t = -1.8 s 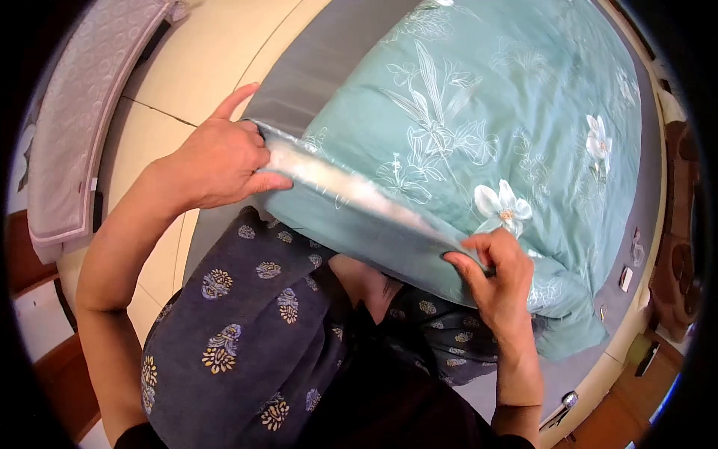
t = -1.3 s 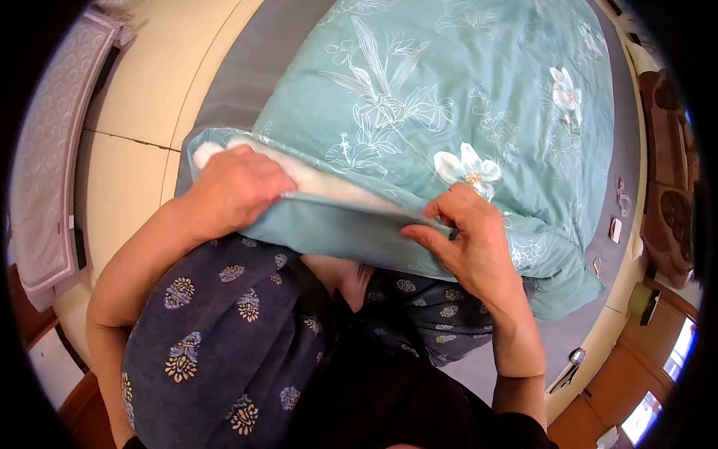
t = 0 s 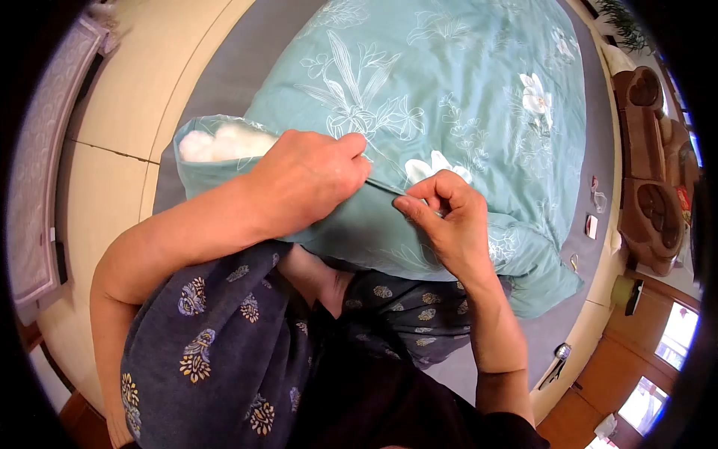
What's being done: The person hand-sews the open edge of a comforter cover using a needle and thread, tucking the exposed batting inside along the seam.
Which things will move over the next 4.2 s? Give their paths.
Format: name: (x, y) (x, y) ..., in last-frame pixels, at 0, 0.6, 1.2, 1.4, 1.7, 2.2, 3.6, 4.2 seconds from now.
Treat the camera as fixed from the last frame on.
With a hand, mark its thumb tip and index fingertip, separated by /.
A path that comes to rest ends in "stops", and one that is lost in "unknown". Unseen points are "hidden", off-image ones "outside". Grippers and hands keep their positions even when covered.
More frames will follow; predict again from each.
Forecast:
teal floral comforter: (411, 141) (435, 145) (446, 145) (445, 144) (441, 145) (442, 145) (416, 146) (415, 136)
left hand: (344, 174)/(360, 164) (376, 196)/(367, 185) (374, 208)/(381, 181) (369, 213)/(374, 180) (365, 216)/(362, 197) (365, 213)/(370, 197) (372, 196)/(376, 189) (373, 194)/(377, 186)
right hand: (402, 206)/(415, 201) (428, 207)/(433, 186) (445, 219)/(454, 199) (425, 213)/(437, 192) (406, 217)/(422, 206) (432, 222)/(441, 210) (405, 206)/(414, 204) (431, 130)/(438, 121)

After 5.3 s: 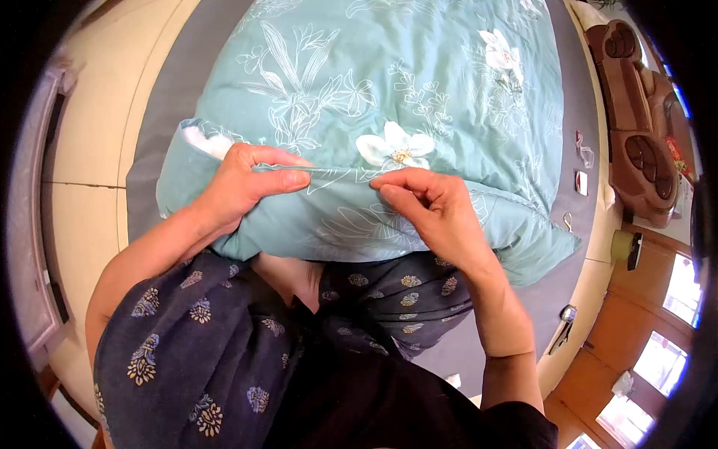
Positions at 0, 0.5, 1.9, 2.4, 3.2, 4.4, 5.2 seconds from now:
teal floral comforter: (379, 118) (371, 119) (349, 123) (349, 123) (343, 125) (341, 123) (333, 125)
sewing needle with thread: (376, 185) (369, 184) (372, 185) (365, 185) (343, 170) (362, 173) (363, 178)
right hand: (387, 190)/(379, 191) (386, 192)/(374, 182) (381, 193)/(368, 185) (370, 189)/(361, 186) (352, 180)/(344, 167) (366, 179)/(356, 170) (365, 182)/(353, 174)

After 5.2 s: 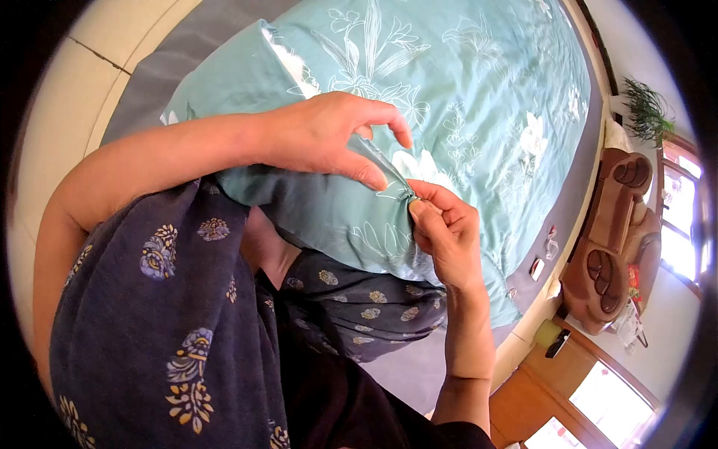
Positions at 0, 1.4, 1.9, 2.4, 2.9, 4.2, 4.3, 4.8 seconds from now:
sewing needle with thread: (411, 198) (406, 199) (405, 197) (399, 198) (393, 191) (609, 260) (588, 247) (387, 165)
left hand: (384, 176)/(389, 159) (384, 174)/(383, 172) (386, 176)/(383, 171) (385, 180)/(386, 177) (386, 187)/(384, 186) (369, 154)/(372, 147) (370, 148)/(371, 143) (367, 146)/(366, 147)
right hand: (414, 203)/(401, 188) (414, 211)/(396, 190) (410, 208)/(397, 191) (405, 209)/(393, 191) (395, 199)/(392, 191) (635, 280)/(631, 272) (535, 220)/(529, 204) (402, 183)/(396, 167)

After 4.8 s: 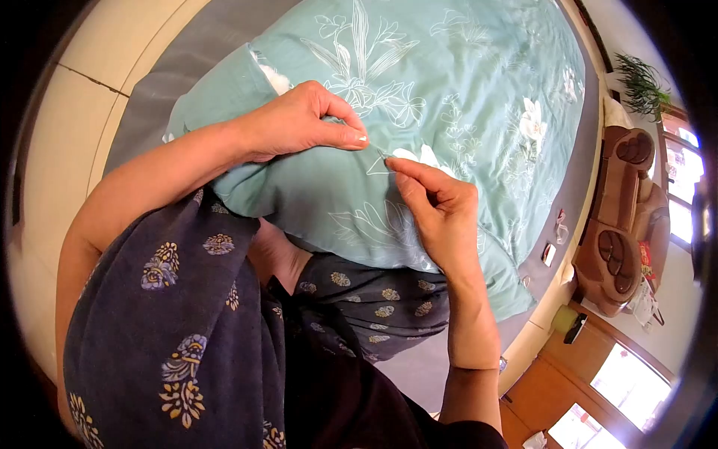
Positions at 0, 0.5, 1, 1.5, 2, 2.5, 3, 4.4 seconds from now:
sewing needle with thread: (386, 162) (384, 165) (384, 166) (386, 172) (375, 161) (494, 149) hidden hidden
left hand: (364, 145)/(363, 146) (367, 145)/(365, 146) (366, 150)/(363, 151) (362, 157)/(365, 153) (368, 158)/(374, 159) (363, 157)/(375, 157) (372, 149)/(375, 151) (280, 147)/(295, 102)
right hand: (402, 178)/(394, 163) (400, 182)/(393, 165) (399, 182)/(391, 166) (399, 182)/(385, 172) (382, 167)/(381, 162) (385, 161)/(377, 139) unknown

